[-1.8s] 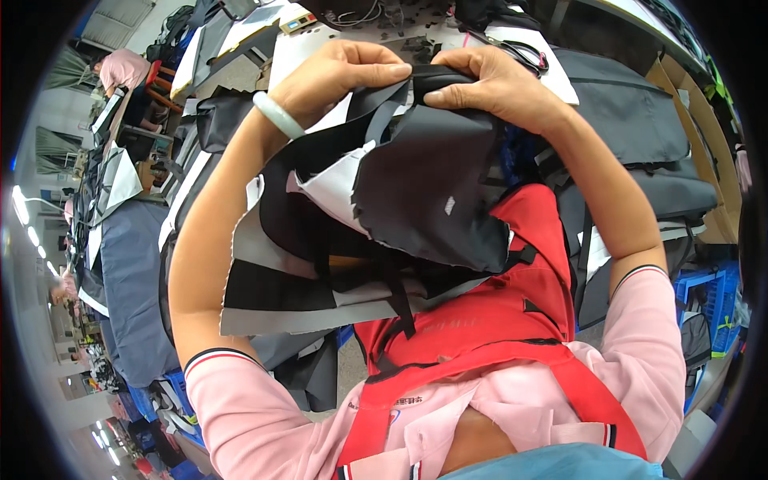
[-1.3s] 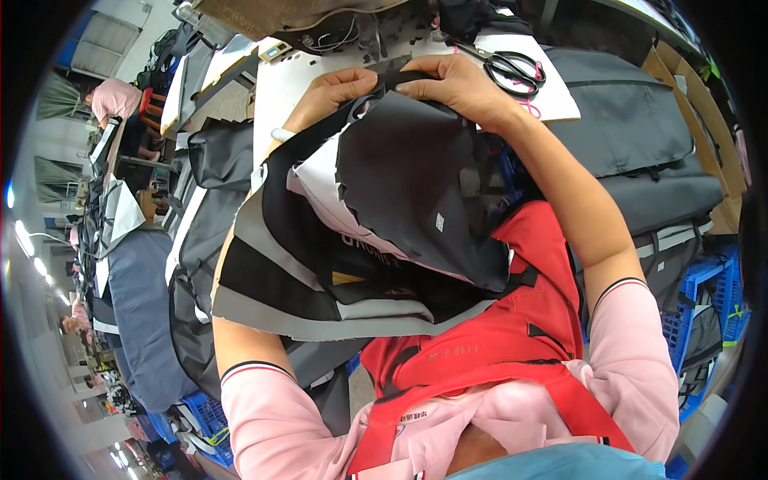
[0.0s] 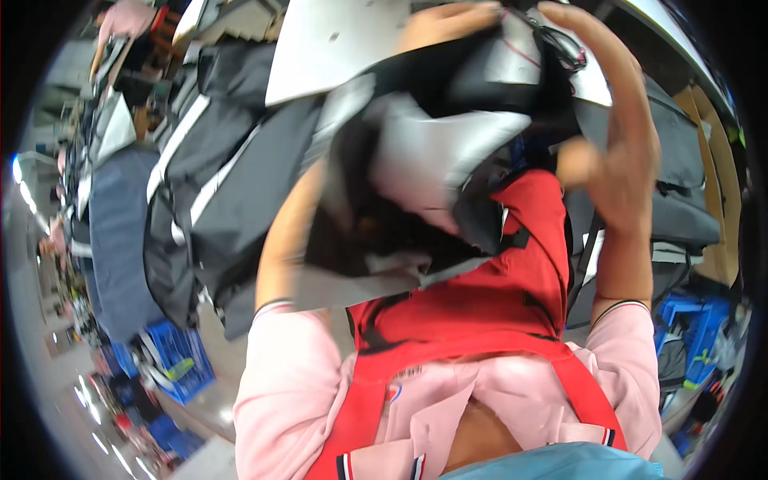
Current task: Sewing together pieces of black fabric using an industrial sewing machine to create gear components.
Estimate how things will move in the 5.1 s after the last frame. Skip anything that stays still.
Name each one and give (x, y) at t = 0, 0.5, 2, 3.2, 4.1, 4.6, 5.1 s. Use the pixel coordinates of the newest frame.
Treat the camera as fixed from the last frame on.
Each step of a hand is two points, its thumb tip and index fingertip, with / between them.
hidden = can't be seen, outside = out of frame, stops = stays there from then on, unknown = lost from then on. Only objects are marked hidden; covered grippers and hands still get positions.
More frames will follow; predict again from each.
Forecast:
black fabric bag shell with white lining: (414, 168) (569, 192) (525, 177) (525, 124) (672, 139) (642, 129) (623, 112)
black fabric bag shell with white lining: (252, 198) (278, 263) (332, 228) (353, 142) (360, 195) (372, 185) (374, 183)
left hand: (500, 22)/(501, 25) (390, 158)/(392, 147) (451, 50)/(446, 43) (387, 14)/(383, 15) (366, 84)/(355, 79) (366, 89)/(355, 85) (360, 93)/(348, 91)
right hand: (543, 121)/(557, 19) (683, 233)/(680, 229) (496, 54)/(498, 53) (496, 52)/(494, 23) unknown

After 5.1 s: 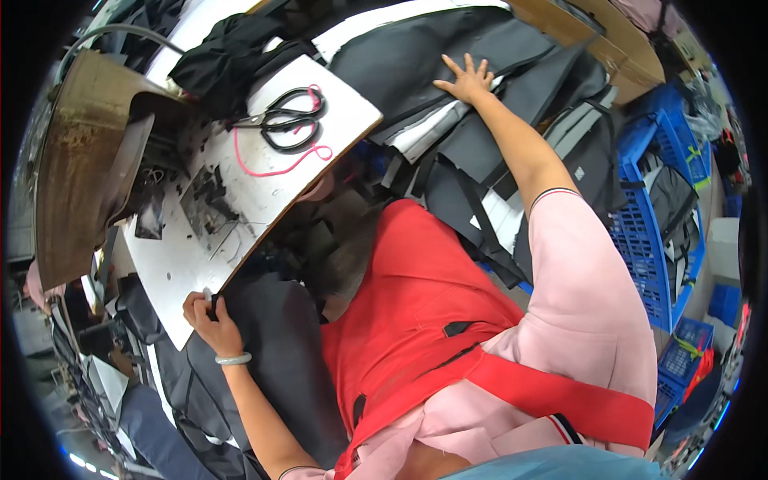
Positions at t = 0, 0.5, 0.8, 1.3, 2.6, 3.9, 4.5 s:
black fabric bag shell with white lining: (278, 360) (289, 372) (289, 384) (330, 404) (270, 418) (246, 307) (344, 370)
left hand: (219, 299)/(210, 310) (231, 289)/(216, 288) (225, 380)/(218, 374) (347, 428)/(340, 416) (217, 366)/(225, 357) (168, 224)/(177, 206) (293, 296)/(295, 283)
right hand: (435, 82)/(444, 55) (520, 142)/(525, 122) (500, 132)/(501, 109) (336, 406)/(322, 386) (244, 368)/(244, 342) (175, 214)/(181, 209) (289, 318)/(296, 297)

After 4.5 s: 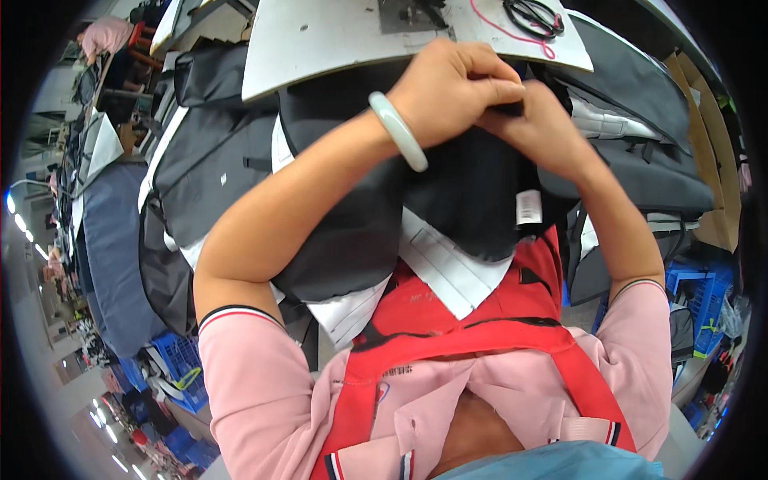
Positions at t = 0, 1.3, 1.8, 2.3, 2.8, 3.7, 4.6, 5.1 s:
black fabric bag shell with white lining: (468, 204) (588, 208) (564, 195) (549, 185) (535, 96) (529, 92) (662, 202) (626, 185)
black fabric bag shell with white lining: (338, 234) (270, 244) (306, 242) (306, 220) (336, 113) (354, 108) (371, 169) (362, 173)
left hand: (511, 95)/(509, 92) (191, 336)/(166, 288) (321, 171)/(330, 144) (399, 102)/(398, 91) outside outside (369, 73)/(360, 74) (368, 77)/(357, 72)
right hand: (475, 112)/(477, 109) (717, 214)/(714, 199) (590, 172)/(572, 139) (460, 111)/(458, 98) outside outside unknown

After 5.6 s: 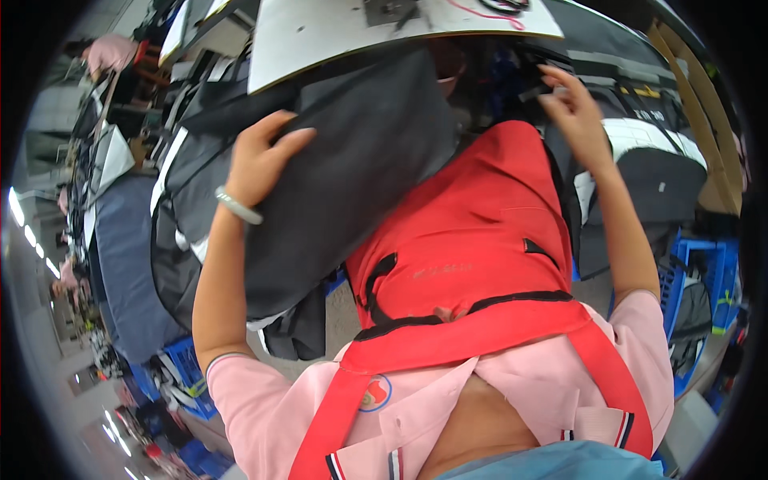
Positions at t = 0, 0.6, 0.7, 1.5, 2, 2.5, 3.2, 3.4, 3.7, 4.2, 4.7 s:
black fabric bag shell with white lining: (342, 180) (375, 212) (369, 204) (376, 112) (368, 89) (368, 72) (485, 171) (497, 169) (513, 166) (504, 204) (573, 104)
black fabric bag shell with white lining: (222, 132) (222, 132) (222, 132) (222, 132) (222, 132) (222, 132) (224, 165) (226, 164) (279, 178) (308, 235) (328, 217)
left hand: (303, 139)/(300, 133) (336, 293)/(323, 288) (322, 254)/(313, 258) (378, 7)/(383, 12) outside outside (313, 89)/(315, 76) (302, 100)/(300, 96) (407, 249)/(401, 245) (439, 287)/(427, 289) (428, 134)/(428, 135)
right hand: (548, 106)/(547, 75) (476, 158)/(461, 150) (478, 161)/(453, 153) (403, 12)/(402, 9) outside outside (602, 138)/(602, 143) (628, 145)/(623, 139) (685, 155)/(678, 144) (434, 154)/(450, 147) outside

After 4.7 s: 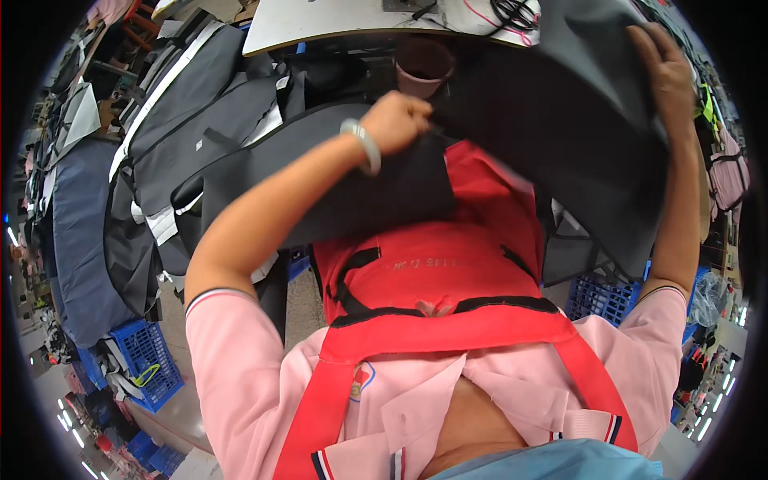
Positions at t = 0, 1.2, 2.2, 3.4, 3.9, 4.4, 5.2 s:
black fabric bag shell with white lining: (570, 120) (506, 171) (507, 165) (482, 79) (482, 70) (495, 97) (601, 194)
black fabric bag shell with white lining: (330, 186) (314, 184) (305, 191) (320, 86) (321, 75) (311, 114) (351, 177)
left hand: (422, 125)/(421, 126) (387, 85)/(409, 77) (396, 71)/(401, 64) outside outside outside (437, 139)/(431, 144)
right hand: (630, 32)/(627, 25) (475, 77)/(470, 80) (473, 56)/(450, 51) outside outside (503, 66)/(494, 44) (648, 210)/(645, 221)

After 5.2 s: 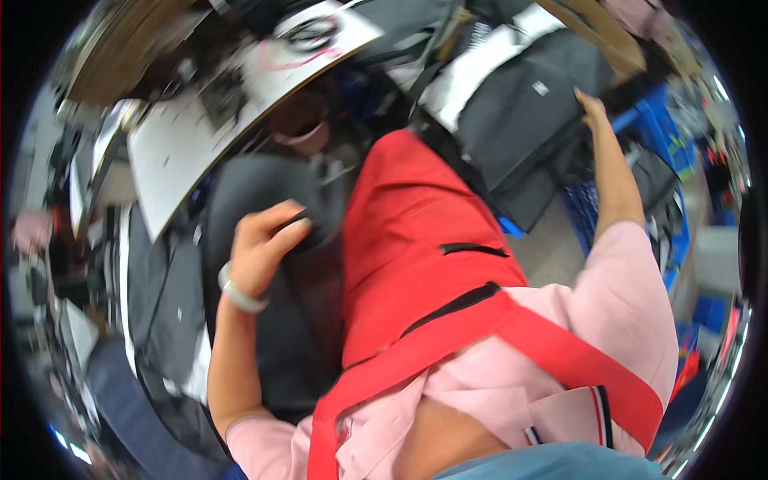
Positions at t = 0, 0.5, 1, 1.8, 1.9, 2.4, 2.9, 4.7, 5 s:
black fabric bag shell with white lining: (522, 108) (495, 77) stops
black fabric bag shell with white lining: (282, 288) (279, 294) (287, 286) (242, 211) (243, 211) (291, 259) (279, 271) (266, 198) (258, 162)
left hand: (304, 228)/(306, 232) (366, 246)/(362, 233) (232, 184)/(235, 179) (188, 91)/(187, 86) (187, 86)/(185, 83) (217, 256)/(206, 237) (215, 320)/(198, 298) (203, 137)/(214, 132) (195, 101)/(205, 98)
right hand: (571, 87)/(577, 98) (358, 145)/(347, 146) (286, 198)/(268, 186) (220, 122)/(218, 125) (218, 120)/(217, 123) (338, 160)/(334, 164) (288, 136)/(283, 132) (227, 129)/(238, 127) (213, 95)/(215, 95)

